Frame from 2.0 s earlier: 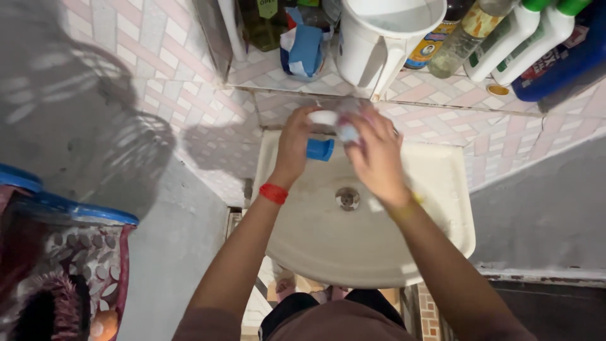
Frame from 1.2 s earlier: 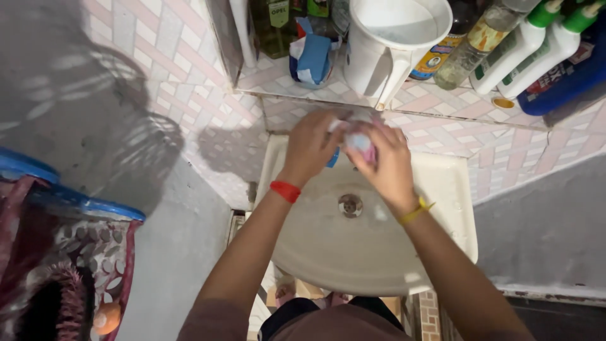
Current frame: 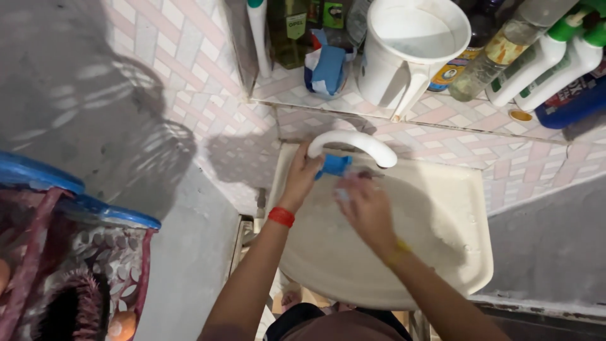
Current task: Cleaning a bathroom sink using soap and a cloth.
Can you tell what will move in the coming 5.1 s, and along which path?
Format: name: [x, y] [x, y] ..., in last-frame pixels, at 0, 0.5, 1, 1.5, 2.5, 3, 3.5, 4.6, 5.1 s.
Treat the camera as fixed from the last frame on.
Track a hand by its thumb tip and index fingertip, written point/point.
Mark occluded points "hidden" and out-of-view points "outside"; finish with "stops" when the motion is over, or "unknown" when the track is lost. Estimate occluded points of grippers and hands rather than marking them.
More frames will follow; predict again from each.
pink and grey striped cloth: [348, 186] [328, 148] [348, 188] [363, 202] [370, 205] [389, 207] [339, 135] [340, 156] [394, 170]
white curved faucet with blue handle: [347, 137] [349, 129] [359, 138] [352, 136] [352, 142] [351, 138] [355, 153] [357, 163] [350, 140]
left hand: [321, 156]/[314, 138] [310, 148]/[312, 139] [372, 138]/[364, 131] [406, 170]/[393, 168] [347, 167]/[363, 157] [334, 190]/[337, 177] [316, 132]/[320, 122] [314, 139]/[318, 136] [307, 136]/[317, 145]
right hand: [340, 194]/[345, 184] [323, 152]/[332, 144] [344, 166]/[347, 156] [356, 176]/[358, 163] [370, 180]/[361, 182] [399, 175]/[384, 183] [320, 124]/[333, 119] [314, 135]/[331, 124] [384, 137]/[381, 151]

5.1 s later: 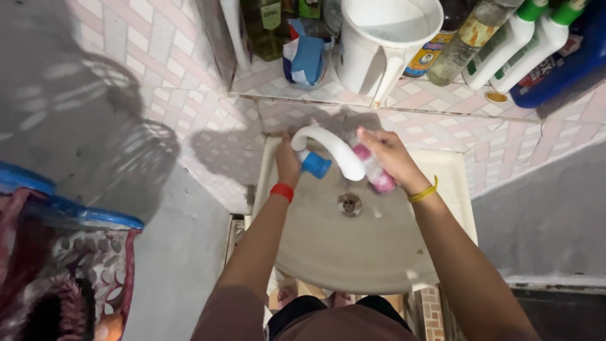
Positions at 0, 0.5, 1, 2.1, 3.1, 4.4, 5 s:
pink and grey striped cloth: [373, 166] hidden hidden [381, 218] [403, 207] [428, 175] [389, 202]
left hand: [287, 136]/[298, 143] [298, 174]/[291, 150] [282, 149]/[287, 129] [353, 226]/[345, 194] [356, 225]/[385, 222] [431, 147]/[480, 130] [348, 203]/[353, 161]
right hand: [360, 134]/[359, 148] [319, 143]/[315, 121] [329, 155]/[322, 133] [389, 216]/[385, 209] [431, 190]/[432, 184] [411, 191]/[408, 174] [442, 187]/[435, 185]

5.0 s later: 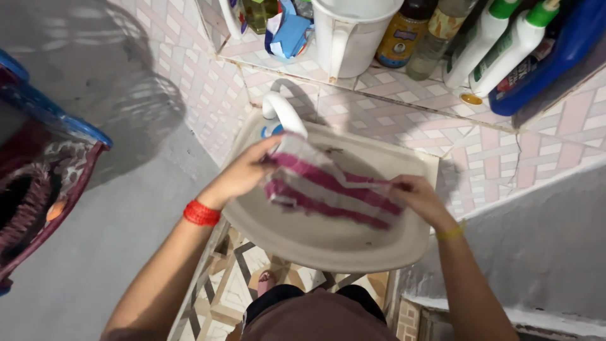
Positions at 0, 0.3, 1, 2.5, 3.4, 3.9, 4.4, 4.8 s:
pink and grey striped cloth: [327, 188] [320, 209] [323, 220] [315, 222] [407, 120] [290, 106] [320, 129] [298, 124]
left hand: [275, 173]/[292, 137] [261, 195]/[269, 178] [291, 200]/[293, 198] [283, 198]/[288, 198] [331, 114]/[353, 82] [257, 97]/[255, 81] [269, 133]/[276, 126] [260, 139]/[264, 127]
right hand: [392, 191]/[387, 187] [374, 196]/[370, 190] [362, 213]/[366, 210] [346, 220]/[349, 221] [458, 139]/[463, 120] [332, 132]/[333, 112] [344, 156]/[333, 141] [318, 150]/[314, 134]

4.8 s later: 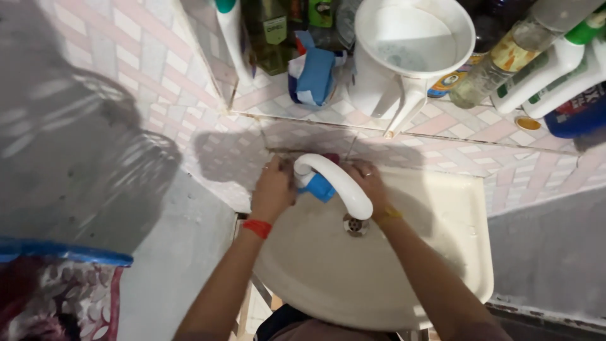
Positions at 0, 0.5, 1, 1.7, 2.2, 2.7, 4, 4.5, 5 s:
pink and grey striped cloth: [329, 159] [294, 175] [288, 163] [315, 234] [348, 256] [291, 226] [274, 248] [439, 253] [448, 289]
left hand: [288, 182]/[290, 168] [287, 215]/[287, 206] [291, 183]/[287, 166] [312, 263]/[303, 257] [335, 247]/[328, 227] [272, 205]/[269, 186] [262, 216]/[271, 201] [349, 282]/[336, 274] [346, 279]/[332, 282]
right hand: [355, 185]/[351, 169] [344, 208]/[349, 170] [342, 201]/[340, 188] [330, 271]/[318, 231] [347, 263]/[341, 218] [295, 254]/[279, 232] [288, 272]/[272, 254] [412, 258]/[401, 245] [446, 305]/[427, 288]

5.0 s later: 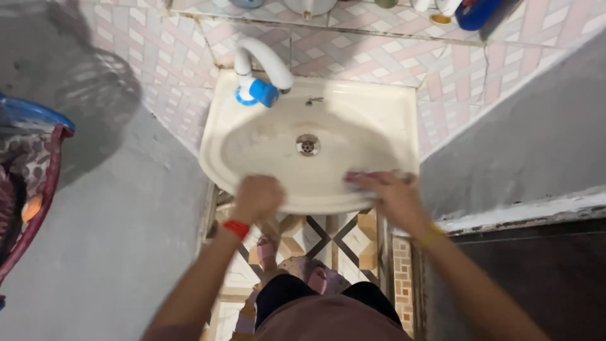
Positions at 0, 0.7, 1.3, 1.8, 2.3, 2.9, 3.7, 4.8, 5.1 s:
pink and grey striped cloth: [365, 182] [365, 178] [271, 169] [270, 175] [254, 175] [243, 176] [330, 178] [265, 157] [337, 164]
left hand: [281, 191]/[271, 197] [244, 174]/[234, 158] [243, 135]/[233, 98] [242, 130]/[234, 97] [226, 142]/[232, 119] [242, 210]/[235, 180] [254, 190]/[246, 179] [239, 131]/[245, 109] [231, 129]/[234, 104]
right hand: [364, 197]/[346, 183] [374, 185]/[357, 173] [292, 178]/[266, 157] [286, 179]/[272, 164] [273, 182]/[256, 166] [252, 193]/[248, 160] [330, 189]/[328, 180] [279, 165]/[259, 160] [330, 180]/[325, 160]

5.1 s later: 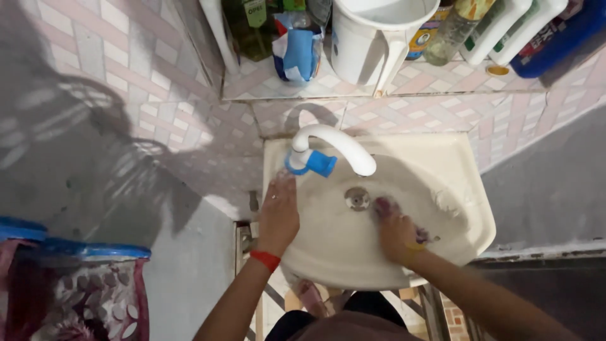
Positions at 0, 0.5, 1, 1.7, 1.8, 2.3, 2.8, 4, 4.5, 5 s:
pink and grey striped cloth: [390, 213] [335, 240] [301, 227] [303, 229] [314, 236] [368, 225] [452, 199] [448, 149] [361, 140] [341, 171]
left hand: [292, 201]/[292, 175] [292, 205]/[291, 177] [291, 204]/[296, 178] [293, 206]/[295, 180] [295, 208]/[297, 182] [318, 235]/[309, 223] [380, 280]/[364, 244] [355, 172]/[365, 153] [304, 212]/[306, 174] [298, 196]/[281, 157]
right hand: [386, 230]/[375, 209] [361, 253]/[333, 246] [290, 244]/[294, 207] [302, 240]/[300, 207] [322, 255]/[307, 225] [370, 241]/[368, 228] [464, 222]/[437, 206] [429, 167]/[454, 147] [329, 178]/[322, 163] [370, 182]/[350, 168]

